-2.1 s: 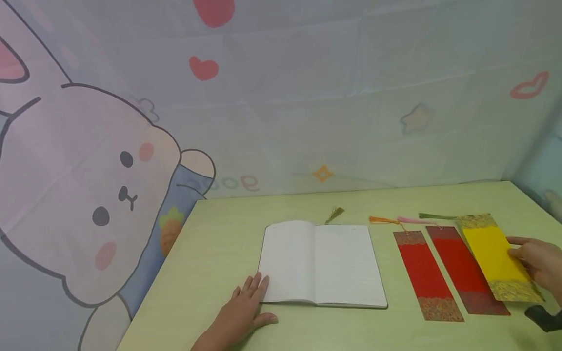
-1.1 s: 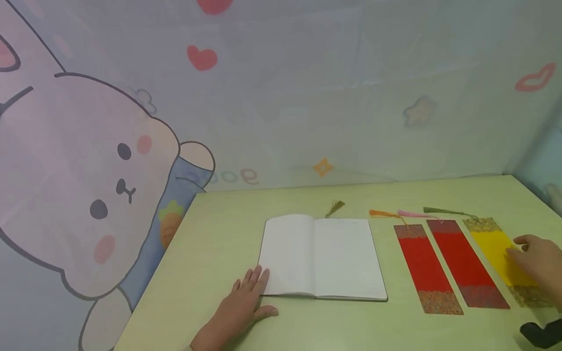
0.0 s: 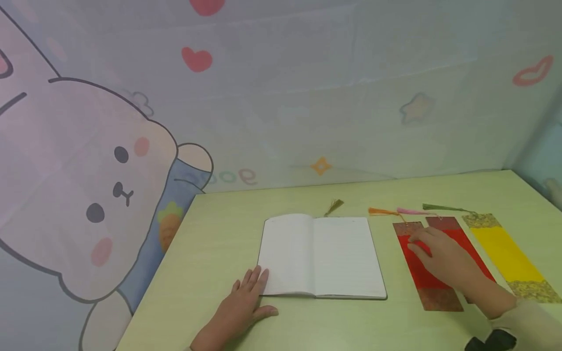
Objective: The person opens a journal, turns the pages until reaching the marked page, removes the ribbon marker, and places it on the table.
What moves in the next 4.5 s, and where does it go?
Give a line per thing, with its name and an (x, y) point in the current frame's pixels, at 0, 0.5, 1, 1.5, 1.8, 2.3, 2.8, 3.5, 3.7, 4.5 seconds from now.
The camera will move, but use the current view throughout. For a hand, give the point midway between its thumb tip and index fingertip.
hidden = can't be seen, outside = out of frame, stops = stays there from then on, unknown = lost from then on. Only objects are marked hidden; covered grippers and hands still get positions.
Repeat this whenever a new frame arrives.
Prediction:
right hand: (399, 242) (372, 283) (365, 283) (362, 280) (354, 275) (342, 271) (329, 267) (324, 267) (328, 268) (355, 275)

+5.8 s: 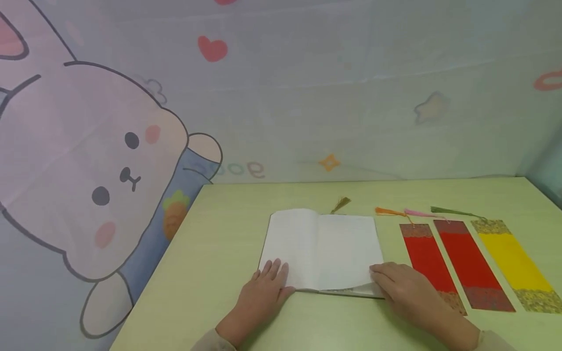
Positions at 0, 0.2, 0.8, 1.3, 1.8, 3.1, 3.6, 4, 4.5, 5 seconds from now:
left hand: (287, 270) (287, 269) (286, 268) (285, 266) (299, 258) (292, 252) (289, 258) (288, 261) stops
right hand: (362, 272) (363, 269) (360, 259) (346, 258) (333, 256) (337, 244) (345, 238) (351, 232) (350, 237) (344, 237)

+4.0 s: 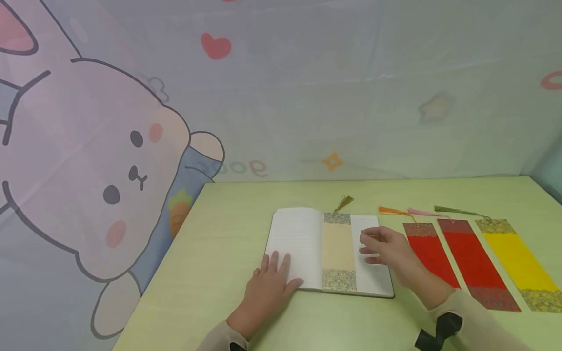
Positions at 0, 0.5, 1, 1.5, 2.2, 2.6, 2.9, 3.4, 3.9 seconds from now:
beige bookmark with gold tassel: (339, 252) (339, 252) (339, 252) (334, 251) (334, 250) (334, 247) (339, 244) (357, 231) (379, 222)
right hand: (354, 231) (354, 236) (347, 236) (337, 239) (338, 240) (336, 230) (342, 226) (358, 213) (379, 205)

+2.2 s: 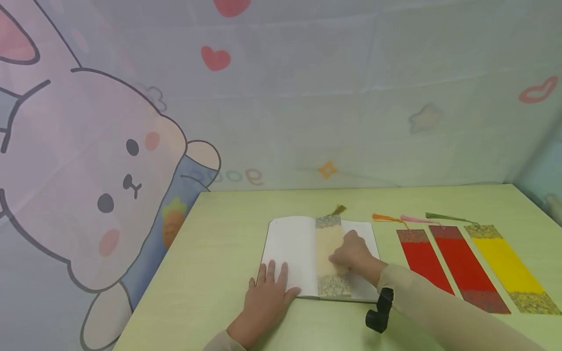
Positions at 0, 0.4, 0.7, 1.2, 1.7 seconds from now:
beige bookmark with gold tassel: (331, 255) (331, 253) (336, 250) (352, 236) (374, 228)
right hand: (334, 246) (332, 236) (338, 233) (353, 220) (373, 211)

